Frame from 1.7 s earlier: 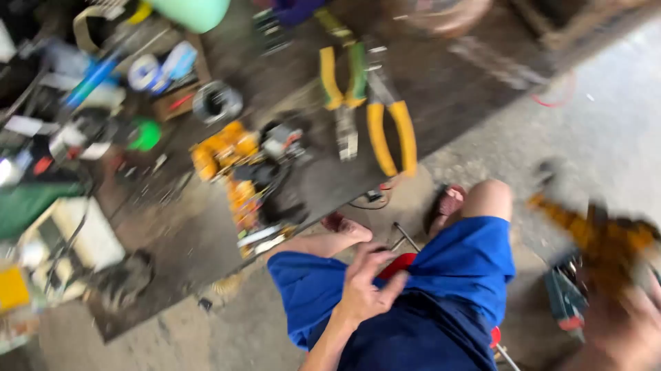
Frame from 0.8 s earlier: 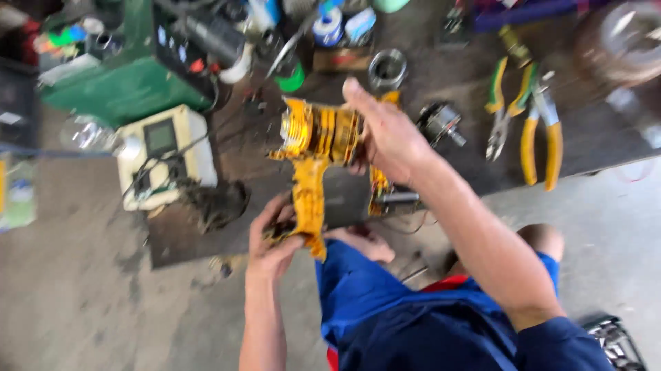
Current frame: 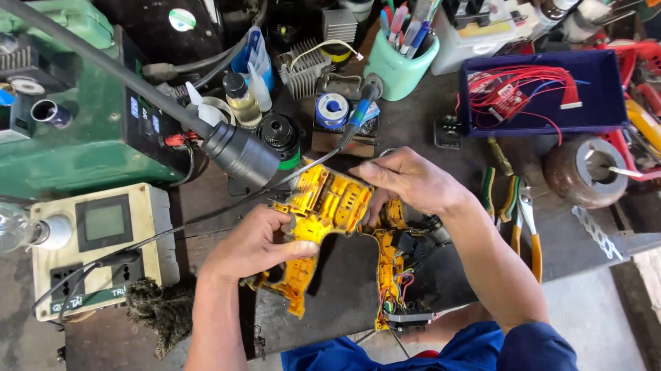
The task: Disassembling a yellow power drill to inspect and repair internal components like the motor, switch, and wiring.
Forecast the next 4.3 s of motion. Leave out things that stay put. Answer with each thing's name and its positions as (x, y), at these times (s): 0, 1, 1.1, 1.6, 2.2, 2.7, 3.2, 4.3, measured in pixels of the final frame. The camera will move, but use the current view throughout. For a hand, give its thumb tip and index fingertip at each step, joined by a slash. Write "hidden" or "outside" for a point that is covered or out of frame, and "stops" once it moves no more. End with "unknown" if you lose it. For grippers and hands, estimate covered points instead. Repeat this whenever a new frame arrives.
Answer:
empty yellow drill housing half: (313, 225) (309, 222) (310, 220) (320, 217) (320, 219) (308, 206) (314, 202) (299, 200)
left hand: (319, 251)/(298, 255) (308, 243)/(276, 253) (311, 246)/(278, 258) (316, 243)/(319, 227) (319, 249)/(317, 235) (310, 226)/(278, 240) (319, 227)/(297, 235) (302, 221)/(268, 236)
right hand: (367, 166)/(353, 192) (369, 193)/(347, 184) (370, 194)/(349, 180) (364, 210)/(353, 175) (364, 199)/(349, 168) (384, 175)/(373, 152) (370, 183)/(341, 178) (371, 156)/(367, 164)

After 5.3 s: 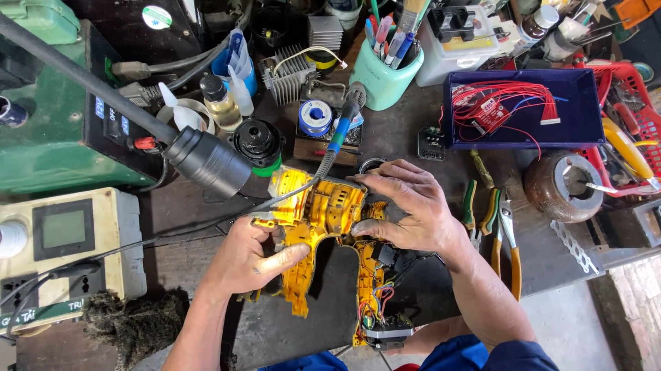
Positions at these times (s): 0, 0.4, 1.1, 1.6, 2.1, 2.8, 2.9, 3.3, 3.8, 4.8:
empty yellow drill housing half: (307, 227) (304, 228) (307, 232) (307, 234) (305, 237) (301, 241) (303, 239) (304, 225) outside hidden
left hand: (302, 251)/(291, 256) (301, 260)/(285, 264) (304, 258)/(288, 266) (299, 260)/(299, 259) (296, 260)/(308, 246) (295, 265)/(303, 254) (300, 264)/(294, 264) (286, 247)/(297, 231) outside (479, 336)/(482, 317)
right hand: (352, 228)/(359, 179) (349, 233)/(361, 185) (353, 233)/(363, 191) (352, 235)/(364, 196) (350, 239)/(361, 204) (345, 241)/(355, 205) (350, 239)/(356, 195) (539, 305)/(543, 245) outside (478, 355)/(480, 354)

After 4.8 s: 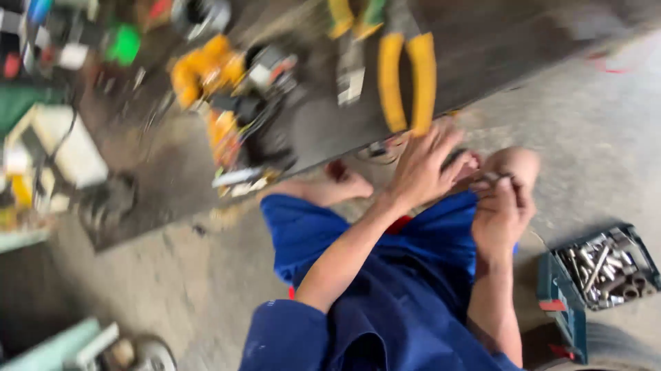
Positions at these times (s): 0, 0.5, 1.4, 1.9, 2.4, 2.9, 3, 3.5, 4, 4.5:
dirty dark rag: (107, 201) (107, 201) (294, 254) (288, 237) (145, 240) (185, 185) stops
black wired drill control module: (238, 178) (238, 178) (238, 178) (238, 178) (238, 178) (238, 178) (238, 178) (227, 137) (229, 135) (233, 134)
left hand: (462, 156)/(461, 131) (272, 254)/(267, 251) (283, 261)/(266, 244) (276, 253)/(266, 248) (113, 246)/(121, 248) (92, 185)/(86, 187) (110, 169)/(94, 168) (191, 133)/(183, 119) (211, 134)/(193, 119) (227, 131)/(204, 118)
right hand: (505, 182)/(507, 180) (353, 213)/(348, 207) (336, 238)/(332, 227) (306, 244)/(312, 243) (266, 192)/(259, 182) (218, 111)/(210, 107) (220, 102)/(212, 97) (211, 106)/(208, 101) (204, 110)/(206, 106) (205, 102)/(208, 97)

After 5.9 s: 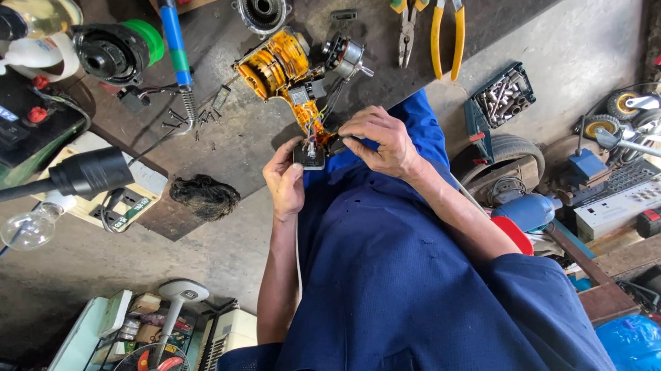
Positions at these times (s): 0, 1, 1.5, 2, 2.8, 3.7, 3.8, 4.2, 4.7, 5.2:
black wired drill control module: (309, 156) (304, 159) (312, 155) (305, 155) (298, 156) (289, 155) (288, 154) (288, 158) (289, 155) (287, 162)
white cigarette: hidden hidden hidden outside hidden (422, 354) hidden hidden hidden hidden
left hand: (301, 168)/(300, 142) (279, 158)/(291, 147) (315, 163)/(300, 139) (310, 167)/(295, 140) (301, 172)/(287, 141) (283, 166)/(279, 136) (283, 165)/(278, 136) (285, 170)/(278, 138) (287, 167)/(276, 139) (301, 174)/(282, 151)
right hand: (344, 137)/(340, 130) (384, 105)/(383, 99) (445, 39)/(449, 30) outside outside (496, 356)/(427, 330) (467, 343)/(410, 310) (382, 227)/(378, 195) outside outside

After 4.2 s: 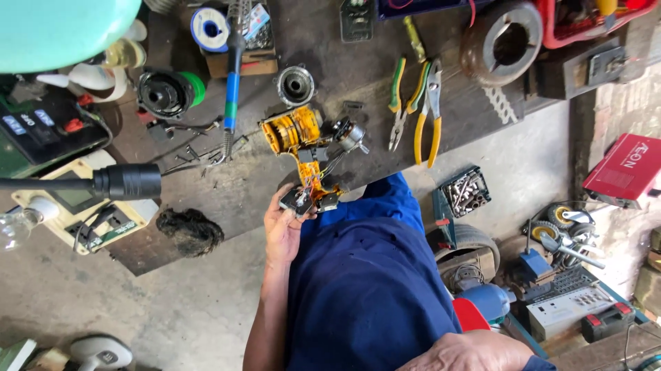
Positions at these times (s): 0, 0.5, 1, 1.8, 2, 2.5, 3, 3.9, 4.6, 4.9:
black wired drill control module: (296, 202) (297, 199) (296, 205) (300, 205) (301, 206) (303, 204) (305, 206) stops
small yellow-green screwdriver: (414, 39) (414, 39) (389, 42) (333, 208) (327, 210) (327, 209) (330, 207) (332, 202) (337, 207) (341, 206)
left hand: (291, 212)/(289, 185) (294, 210)/(287, 185) (305, 217)/(292, 195) (316, 216)/(293, 190) (316, 216)/(293, 189) (315, 215)/(293, 187) (319, 217)/(296, 189) (321, 217)/(297, 200) (325, 213)/(300, 198) (326, 213)/(302, 201)
right hand: (386, 246)/(384, 222) (413, 85)/(422, 73) (393, 47)/(399, 47) (346, 214)/(332, 205) (339, 215)/(327, 206) (338, 214)/(324, 206) (341, 212)/(320, 203) (338, 207)/(323, 196) (348, 213)/(327, 201) (348, 212)/(327, 201)

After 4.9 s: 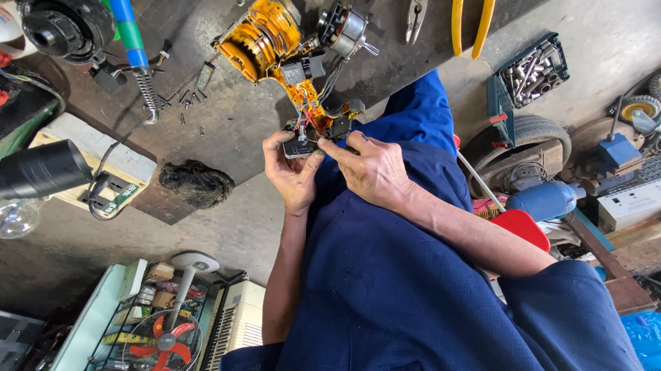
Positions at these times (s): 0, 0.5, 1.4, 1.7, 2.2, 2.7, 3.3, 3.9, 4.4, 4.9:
small yellow-green screwdriver: (336, 145) (331, 146) (316, 147) (314, 147) (314, 147) (314, 147) (318, 147) (329, 147) (324, 138) (329, 136)
right hand: (347, 151)/(315, 141) (344, 151)/(315, 137) (328, 161)/(294, 139) (322, 159)/(298, 140) (319, 157)/(298, 137) (320, 156)/(300, 135) (326, 158)/(308, 138) (311, 157)/(311, 138) (313, 144)/(311, 151) (319, 154)/(312, 149)

